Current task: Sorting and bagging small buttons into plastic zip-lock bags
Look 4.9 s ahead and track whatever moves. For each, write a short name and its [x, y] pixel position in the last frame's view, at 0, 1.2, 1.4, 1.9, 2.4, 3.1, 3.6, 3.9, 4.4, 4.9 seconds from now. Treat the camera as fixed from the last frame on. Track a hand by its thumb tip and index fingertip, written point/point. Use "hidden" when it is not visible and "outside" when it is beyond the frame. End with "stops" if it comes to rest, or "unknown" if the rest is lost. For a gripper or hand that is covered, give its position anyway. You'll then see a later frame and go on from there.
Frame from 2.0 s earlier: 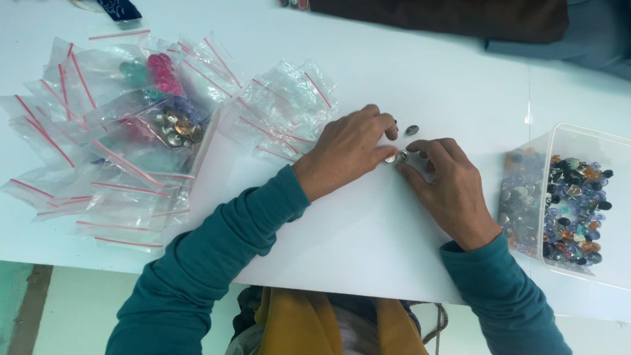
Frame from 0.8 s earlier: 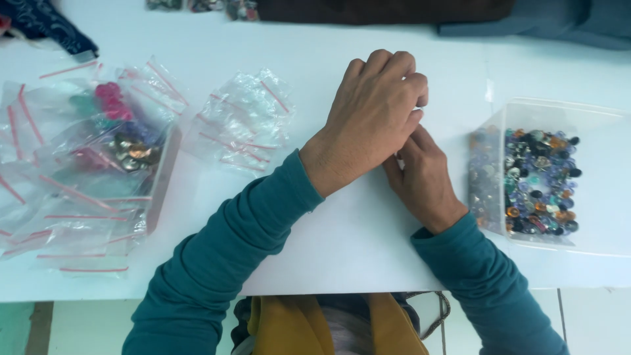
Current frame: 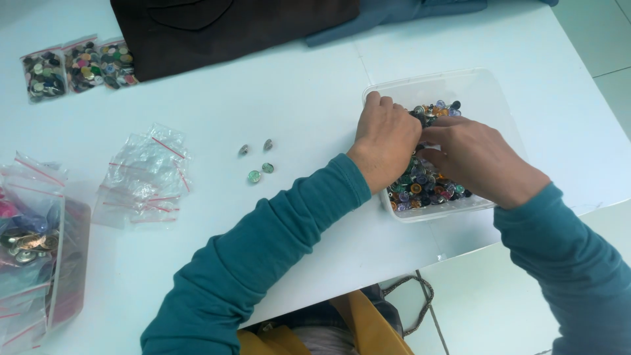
small metal button: [268, 145] [268, 145] [268, 145] [268, 145] [268, 145] [258, 145] stops
small metal button: [254, 177] [254, 177] [254, 177] [254, 177] [254, 177] [254, 177] [251, 176] [253, 171] stops
small metal button: hidden [297, 187] [262, 207] [243, 199] [236, 196] [234, 192] [234, 192] [234, 192] [234, 192] [248, 183]
small metal button: hidden [315, 182] [276, 204] [265, 185] [263, 188] [265, 184] stops
left hand: [398, 145]/[402, 145] [296, 188]/[315, 175] [264, 212]/[273, 196] [247, 198]/[252, 192] [240, 196]/[242, 189] [239, 152]/[240, 144] [237, 175]/[235, 165] [244, 173]/[240, 166] [244, 176]/[238, 178] [256, 183]/[250, 179]
right hand: [423, 156]/[412, 140] [317, 190]/[307, 172] [278, 208]/[264, 197] [269, 188]/[255, 169] [266, 191]/[259, 188] [260, 147]/[252, 138] [262, 167]/[259, 152] [262, 165]/[257, 156] [258, 171]/[255, 161] [264, 184]/[259, 175]

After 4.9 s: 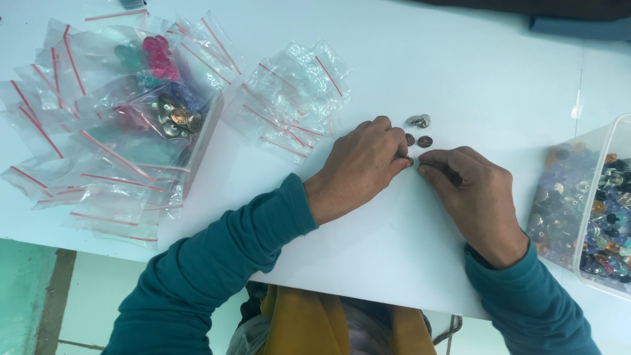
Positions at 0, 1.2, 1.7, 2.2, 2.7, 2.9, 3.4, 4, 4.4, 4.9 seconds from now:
small metal button: hidden hidden hidden hidden hidden hidden outside outside [490, 184] [410, 191]
small metal button: hidden hidden hidden hidden hidden hidden hidden hidden outside [433, 186]
left hand: [407, 161]/[401, 154] [620, 219]/outside [580, 179]/[586, 194] [600, 169]/[604, 182] [582, 167]/[590, 181] [599, 160]/[608, 175] outside outside [495, 184]/[479, 190] [403, 195]/[396, 188]
right hand: [423, 170]/[422, 157] outside [628, 213]/[614, 203] [624, 222]/[600, 210] [612, 225]/[615, 223] outside outside [596, 186]/[598, 187] outside [442, 192]/[446, 189]

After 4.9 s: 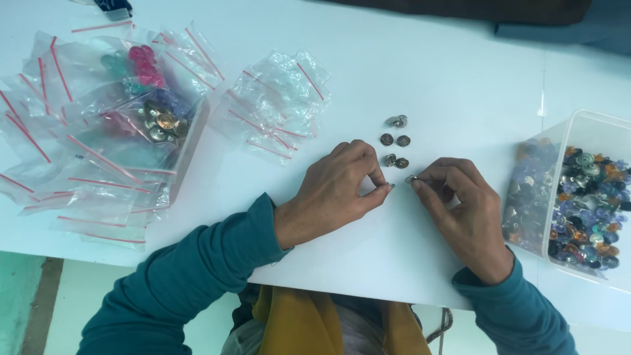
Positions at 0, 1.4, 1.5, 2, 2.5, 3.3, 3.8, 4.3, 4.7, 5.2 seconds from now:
left hand: [383, 188]/[376, 182] [381, 185]/[381, 166] [382, 185]/[382, 163] [407, 190]/[416, 163] [613, 255]/[629, 244] [556, 169]/[560, 193] [574, 159]/[566, 167] [566, 176]/[562, 178] [546, 173]/[561, 182] [561, 178]/[569, 191]
right hand: [419, 184]/[423, 181] [410, 188]/[415, 182] [411, 188]/[416, 183] [431, 184]/[437, 183] [626, 255]/[621, 226] outside/[609, 195] [606, 193]/[606, 182] [586, 219]/[576, 209] [610, 207]/[597, 206] outside

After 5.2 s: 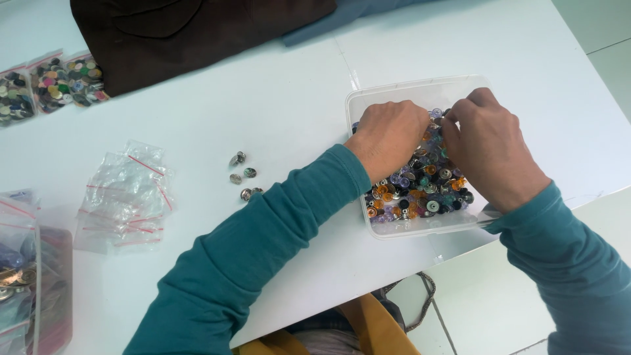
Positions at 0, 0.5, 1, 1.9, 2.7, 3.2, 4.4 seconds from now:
small metal button: hidden hidden hidden [327, 173] [253, 243] stops
small metal button: hidden hidden [442, 91] [386, 147] [281, 223] stops
left hand: [398, 130]/[411, 137] [391, 129]/[403, 132] [403, 126]/[412, 134] [316, 179]/[305, 176] [236, 249]/[235, 247] [195, 248]/[198, 237] [165, 257]/[167, 244]
right hand: [450, 120]/[456, 129] [427, 123]/[425, 131] [451, 90]/[452, 98] [382, 162]/[386, 155] [278, 229]/[279, 224] [257, 224]/[256, 213] [159, 191]/[130, 179]

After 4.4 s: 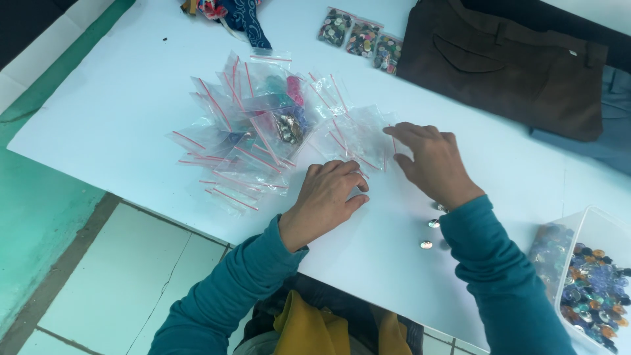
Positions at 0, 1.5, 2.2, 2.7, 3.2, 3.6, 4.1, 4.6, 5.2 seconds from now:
small metal button: [440, 175] [440, 175] hidden hidden hidden hidden hidden [457, 179] [448, 177]
small clear zip-lock bag with red seal: [380, 138] [455, 180] [442, 186] [435, 182] [427, 178] [427, 171] [430, 175] stops
left hand: [363, 198]/[364, 191] [461, 182]/[455, 176] [437, 186]/[437, 179] [447, 211]/[454, 161] [443, 198]/[444, 164] [442, 189]/[444, 158] [447, 195]/[448, 162] [442, 198]/[444, 160] [444, 203]/[446, 161]
right hand: [399, 156]/[388, 134] [470, 189]/[478, 184] [446, 197]/[451, 196] [453, 195]/[441, 199] [476, 189]/[460, 168] [463, 175]/[464, 169] [444, 180]/[445, 174] [461, 182]/[462, 173] [456, 183]/[459, 170]

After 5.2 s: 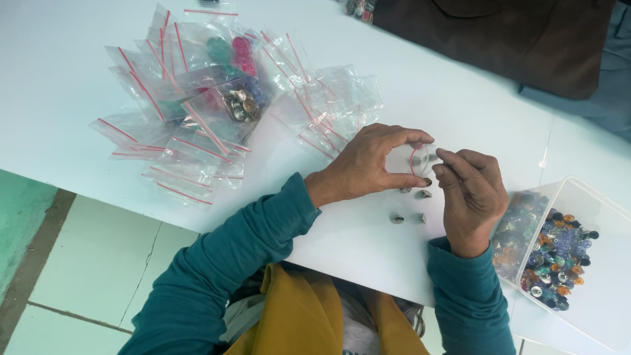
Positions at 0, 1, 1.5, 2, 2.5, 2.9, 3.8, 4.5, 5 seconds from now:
small metal button: [416, 161] [433, 158] [443, 156] [428, 165] hidden hidden hidden hidden hidden
small metal button: hidden hidden [447, 158] [433, 166] hidden hidden hidden hidden hidden
small metal button: [412, 188] [412, 188] [412, 188] [412, 188] [412, 188] [412, 188] [450, 170] hidden hidden
small metal button: [427, 181] [427, 181] [427, 181] [427, 181] [427, 181] [427, 181] [453, 172] hidden hidden
right hand: [441, 164]/[445, 149] [413, 168]/[416, 170] [445, 156]/[447, 148] [434, 167]/[439, 154] [445, 165]/[447, 151] [428, 202]/[430, 170] [446, 171]/[449, 163] [449, 169]/[452, 158] [403, 198]/[401, 188]

